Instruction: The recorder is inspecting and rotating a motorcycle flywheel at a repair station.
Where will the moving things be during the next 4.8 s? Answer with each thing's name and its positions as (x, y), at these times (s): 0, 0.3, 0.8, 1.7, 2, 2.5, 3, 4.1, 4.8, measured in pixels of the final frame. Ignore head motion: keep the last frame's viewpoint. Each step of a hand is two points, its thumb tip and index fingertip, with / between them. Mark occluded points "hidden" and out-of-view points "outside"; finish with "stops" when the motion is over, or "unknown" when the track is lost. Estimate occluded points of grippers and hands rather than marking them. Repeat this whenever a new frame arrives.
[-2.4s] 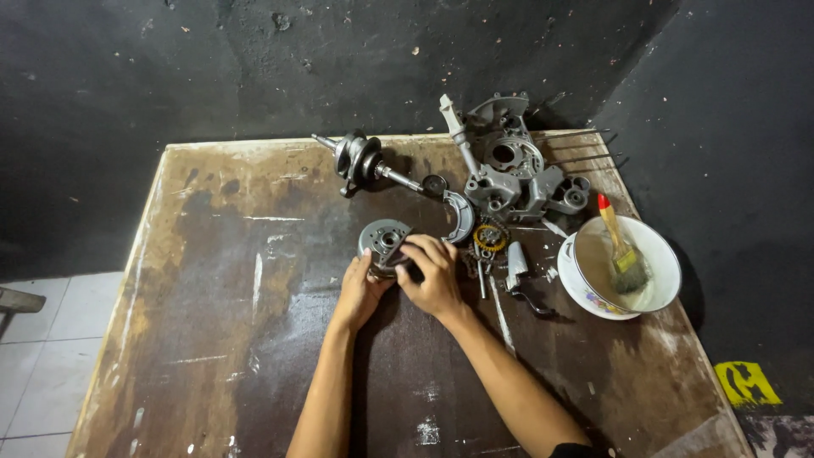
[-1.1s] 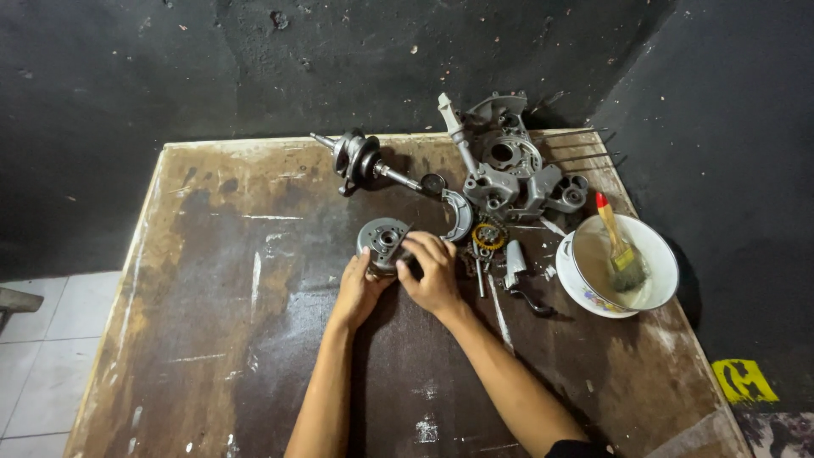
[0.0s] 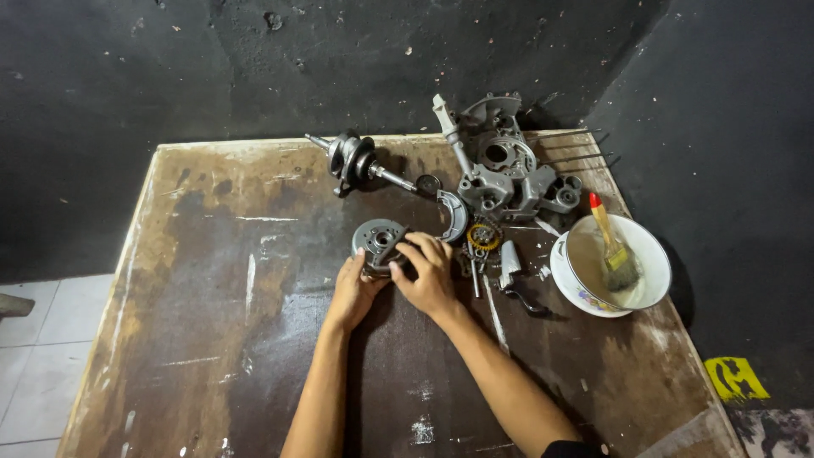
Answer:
round metal flywheel: (378, 244) (379, 245) (381, 244) (379, 247) (380, 246) (381, 246) (384, 247) (389, 252) (395, 258)
dark piece of sandpaper: (394, 248) (393, 253) (399, 248) (398, 248) (393, 254) (396, 256) (405, 255) (428, 248) hidden
right hand: (393, 264)/(400, 248) (395, 264)/(400, 252) (393, 266)/(405, 243) (401, 268)/(402, 242) (397, 273)/(399, 252) (394, 270)/(399, 254) (402, 266)/(406, 255) (426, 241)/(424, 238) (595, 259)/(598, 257)

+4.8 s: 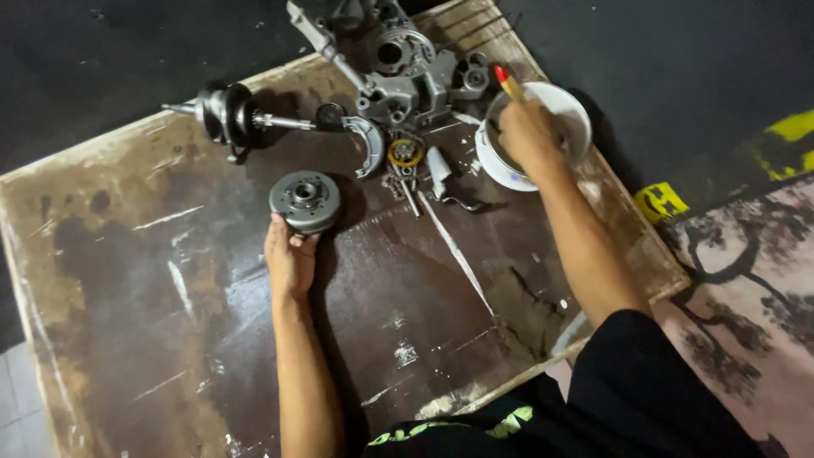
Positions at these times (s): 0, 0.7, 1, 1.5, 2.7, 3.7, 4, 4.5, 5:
round metal flywheel: (305, 201) (307, 202) (301, 207) (295, 208) (299, 212) (295, 214) (296, 215) (282, 214) (279, 206)
dark piece of sandpaper: hidden hidden (490, 93) (300, 201) (312, 191) (315, 202) (316, 204) (305, 205) (301, 207)
left hand: (272, 216)/(292, 203) (273, 217)/(294, 208) (268, 222)/(288, 207) (267, 226)/(286, 221) (267, 227)/(285, 217) (267, 228)/(285, 216) (267, 229)/(285, 216) (241, 218)/(272, 201) (257, 220)/(271, 200)
right hand: (506, 130)/(509, 127) (525, 154)/(520, 158) (479, 100)/(475, 95) (300, 210)/(294, 195) (319, 191)/(308, 182) (321, 219)/(318, 205) (316, 221)/(315, 205) (309, 247)/(306, 209) (307, 235)/(300, 213)

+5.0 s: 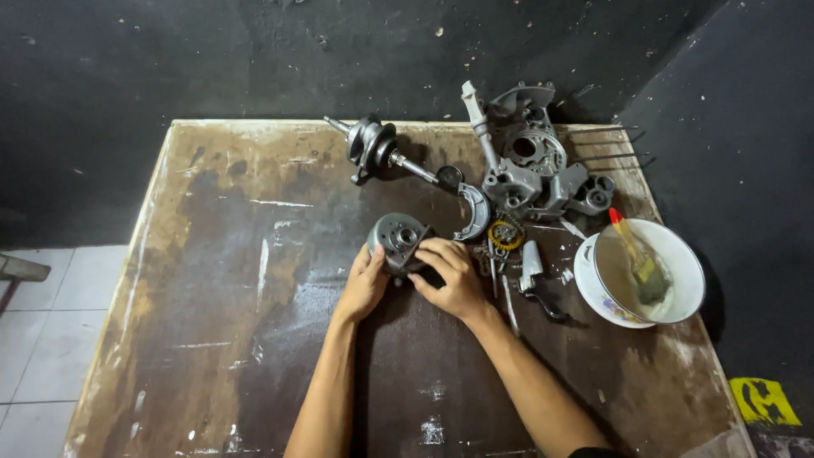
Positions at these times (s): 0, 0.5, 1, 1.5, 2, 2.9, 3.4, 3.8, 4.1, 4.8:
dark piece of sandpaper: (418, 251) (422, 246) (413, 255) (415, 253) (427, 243) (416, 250) (424, 242) (416, 246) (420, 240) (427, 236)
right hand: (412, 277)/(415, 255) (407, 283)/(420, 247) (408, 284)/(415, 255) (410, 287)/(418, 254) (411, 280)/(425, 243) (409, 284)/(418, 252) (411, 282)/(424, 244) (406, 291)/(411, 258) (405, 287)/(410, 256) (407, 282)/(423, 241)

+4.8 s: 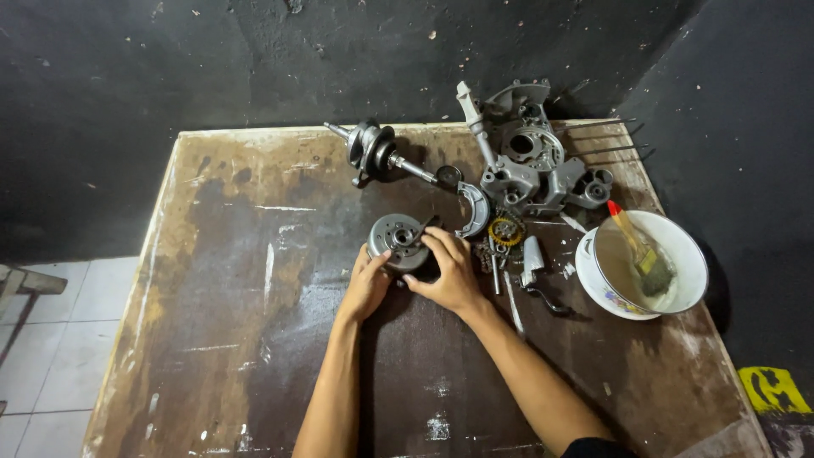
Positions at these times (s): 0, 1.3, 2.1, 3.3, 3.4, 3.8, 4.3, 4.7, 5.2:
dark piece of sandpaper: (426, 233) (426, 232) (430, 235) (426, 241) stops
left hand: (385, 251)/(387, 236) (378, 243)/(367, 231) outside/(647, 455) outside outside outside (598, 453)/(627, 444) outside/(616, 442) (372, 234)/(361, 234)
right hand: (408, 279)/(423, 238) (405, 279)/(413, 246) (407, 287)/(418, 251) (407, 289)/(412, 258) (406, 290)/(414, 260) (405, 287)/(405, 264) (408, 291)/(416, 262) (407, 289)/(414, 258) (405, 285)/(417, 250)

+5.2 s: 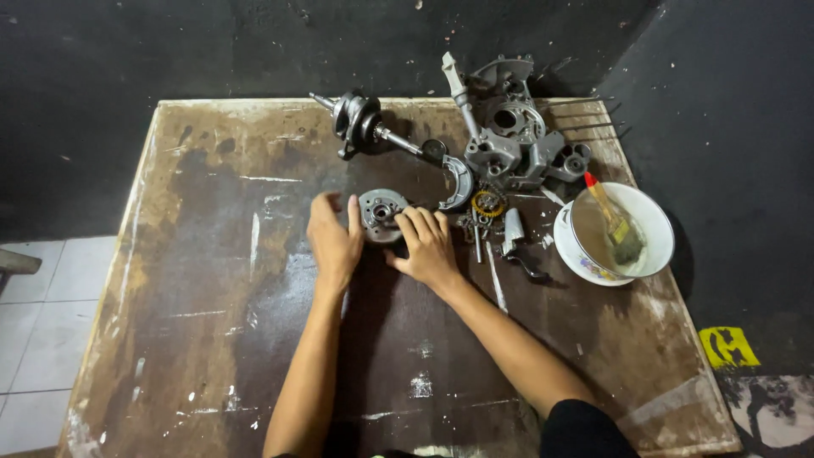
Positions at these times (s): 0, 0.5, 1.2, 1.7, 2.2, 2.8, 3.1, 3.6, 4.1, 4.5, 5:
left hand: (353, 198)/(342, 198) (365, 214)/(354, 207) (356, 210)/(354, 195) (360, 211)/(357, 196) (363, 210)/(366, 199) (358, 212)/(368, 221) (357, 210)/(368, 219) (362, 213)/(373, 222) stops
right hand: (385, 252)/(398, 216) (392, 247)/(395, 216) (388, 236)/(397, 213) (391, 244)/(404, 212) (394, 243)/(406, 211) (390, 243)/(398, 218) (388, 243)/(396, 220) (395, 237)/(412, 209) (400, 232)/(408, 216) (402, 229)/(407, 213) (396, 237)/(407, 219)

